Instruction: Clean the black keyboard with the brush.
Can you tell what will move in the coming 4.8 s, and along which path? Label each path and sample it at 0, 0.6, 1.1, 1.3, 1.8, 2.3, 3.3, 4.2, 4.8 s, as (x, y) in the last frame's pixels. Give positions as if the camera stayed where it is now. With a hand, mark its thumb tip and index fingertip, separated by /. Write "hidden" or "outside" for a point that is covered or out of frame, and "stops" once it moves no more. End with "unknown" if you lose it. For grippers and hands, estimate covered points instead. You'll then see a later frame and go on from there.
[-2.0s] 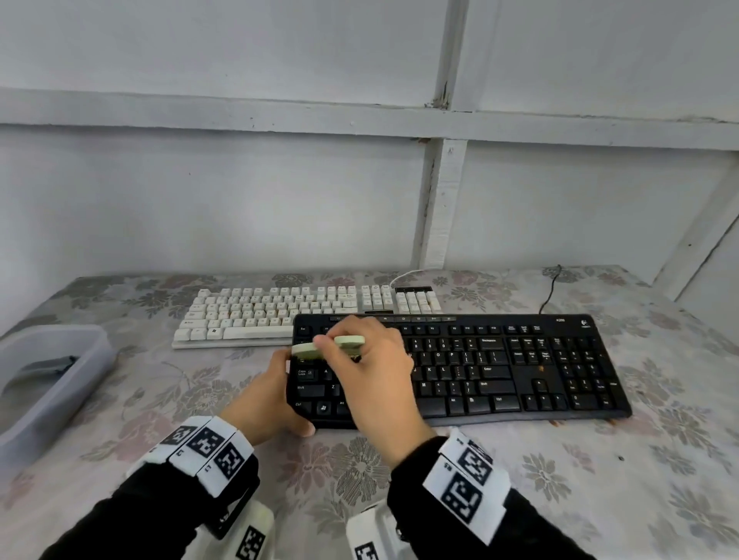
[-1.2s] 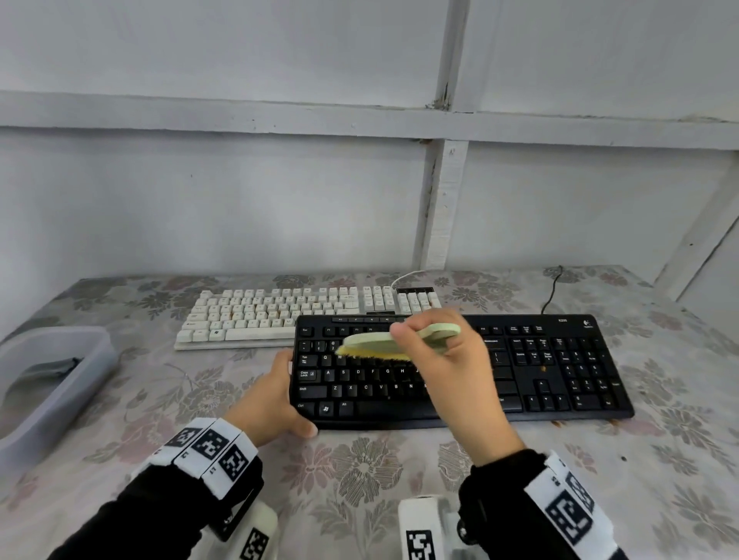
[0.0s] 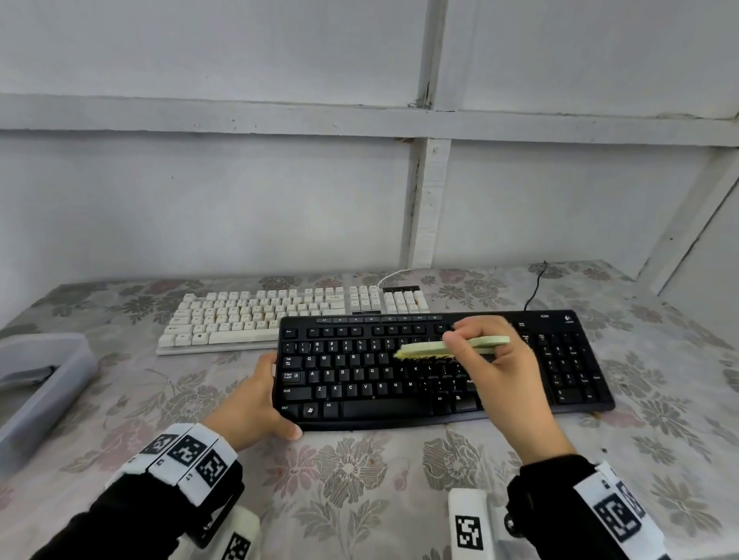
green hand brush with yellow bristles: (441, 349) (527, 335) (543, 335) (556, 332) (592, 332) (524, 318) (373, 358) (427, 365) (501, 353)
right hand: (448, 337)/(454, 344) (544, 326)/(547, 333) (560, 320)/(561, 328) (582, 318)/(577, 325) (612, 315)/(616, 321) (533, 307)/(532, 313) (362, 348)/(365, 360) (430, 354)/(436, 366) (503, 340)/(510, 348)

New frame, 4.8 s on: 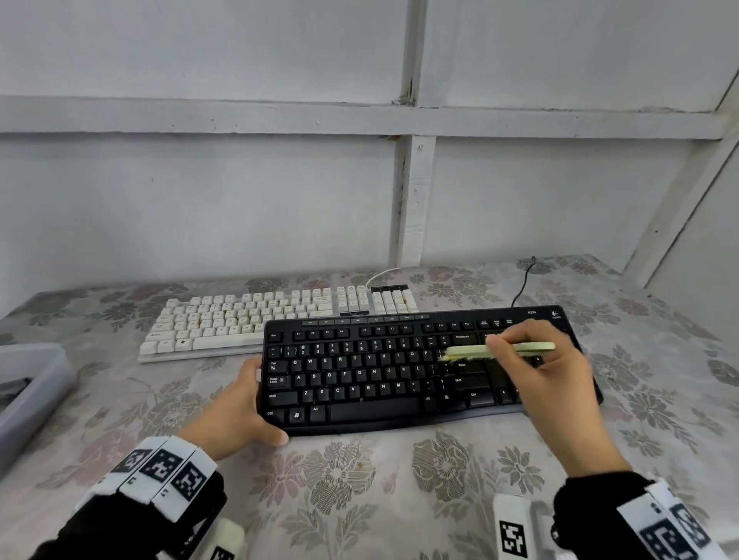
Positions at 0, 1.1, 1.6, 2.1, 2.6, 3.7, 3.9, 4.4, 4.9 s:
green hand brush with yellow bristles: (487, 351) (580, 345) (558, 342) (297, 386) (299, 395) (392, 384) (425, 377) (455, 372) (495, 371)
right hand: (489, 339)/(495, 346) (597, 328)/(601, 337) (565, 323)/(568, 331) (284, 376)/(290, 378) (285, 383)/(295, 389) (396, 372)/(400, 376) (421, 368)/(425, 371) (462, 364)/(463, 372) (500, 363)/(505, 367)

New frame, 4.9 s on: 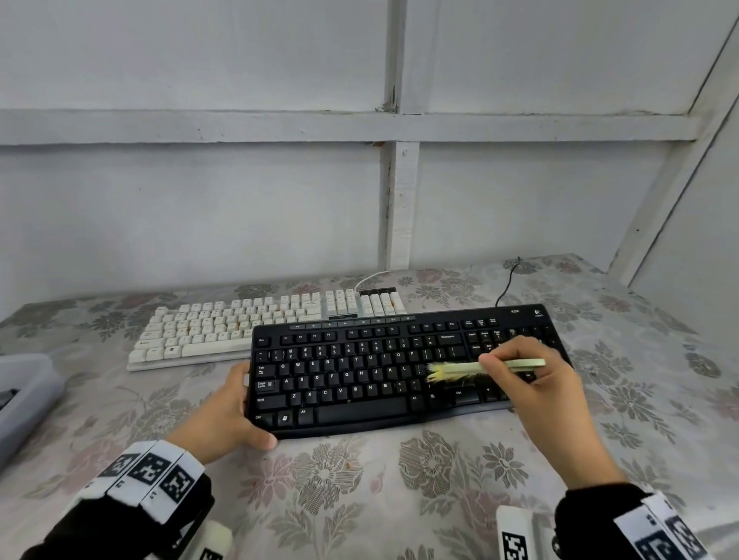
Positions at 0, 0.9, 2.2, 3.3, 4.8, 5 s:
green hand brush with yellow bristles: (476, 368) (567, 355) (324, 392) (373, 392) (468, 384) (502, 379)
right hand: (481, 361)/(485, 364) (578, 343)/(581, 347) (313, 380)/(319, 395) (371, 383)/(375, 386) (476, 378)/(486, 394) (512, 365)/(520, 377)

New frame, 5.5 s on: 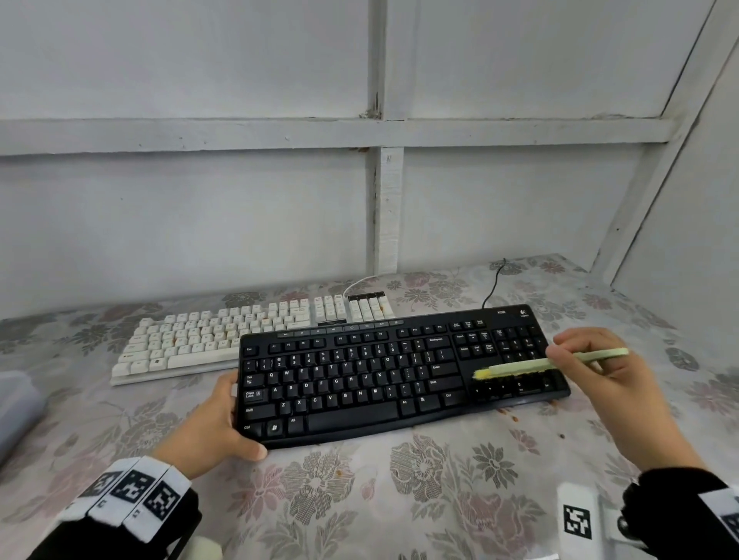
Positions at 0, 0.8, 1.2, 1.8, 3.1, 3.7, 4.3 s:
green hand brush with yellow bristles: (533, 366) (539, 366) (347, 429) (352, 441) (479, 411) (490, 417) (571, 396)
right hand: (554, 350)/(555, 361) (555, 349)/(561, 360) (337, 445)/(340, 420) (333, 464)/(338, 447) (477, 431)/(482, 424) (505, 436)/(502, 431) (602, 406)/(587, 392)

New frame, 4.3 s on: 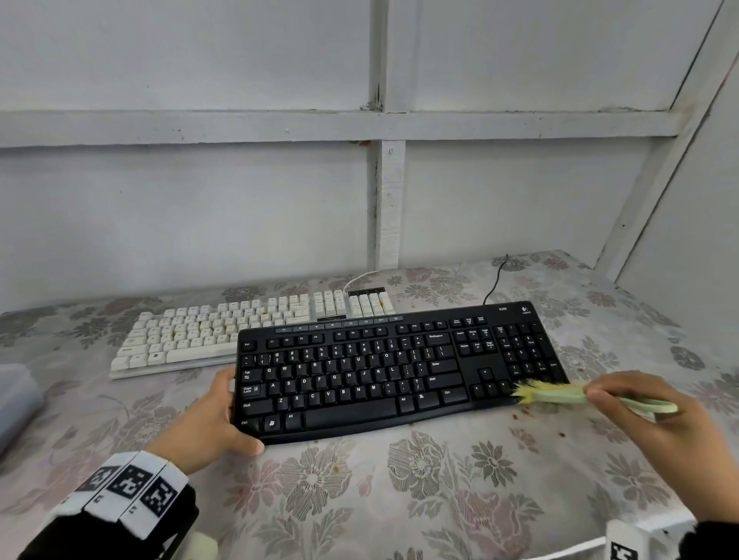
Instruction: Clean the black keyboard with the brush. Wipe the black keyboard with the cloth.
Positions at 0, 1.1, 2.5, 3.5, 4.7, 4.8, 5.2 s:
black keyboard: (400, 371) (396, 382) (376, 409) (399, 400) stops
green hand brush with yellow bristles: (572, 395) (456, 397) (543, 430) (338, 351) outside outside outside
left hand: (262, 457)/(251, 372) (256, 487)/(262, 393) (223, 497)/(237, 445) (106, 490)/(103, 441) outside outside outside
right hand: (603, 405)/(588, 391) (476, 401)/(470, 408) (638, 464)/(555, 388) (341, 328)/(330, 312) outside outside outside

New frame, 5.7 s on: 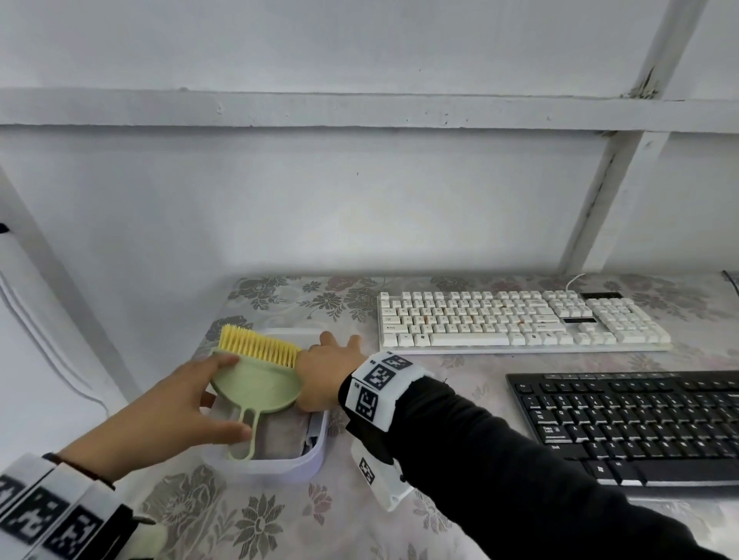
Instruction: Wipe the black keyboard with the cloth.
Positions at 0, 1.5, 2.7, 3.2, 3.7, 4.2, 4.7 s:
green hand brush with yellow bristles: (257, 379) (248, 365) stops
grey cloth: (281, 433) (474, 385) (706, 484) (710, 428) (665, 431) (607, 384) (571, 385)
left hand: (262, 446)/(251, 355) (482, 313)/(465, 283) (688, 415)/(646, 410) (687, 376)/(682, 379) (635, 372)/(632, 383) (580, 419)/(536, 384) (613, 505)/(543, 389)
right hand: (303, 397)/(312, 379) (473, 348)/(467, 317) outside/(678, 374) (717, 468)/(688, 353) (707, 451)/(663, 406) (590, 378)/(617, 411) (558, 377)/(599, 387)

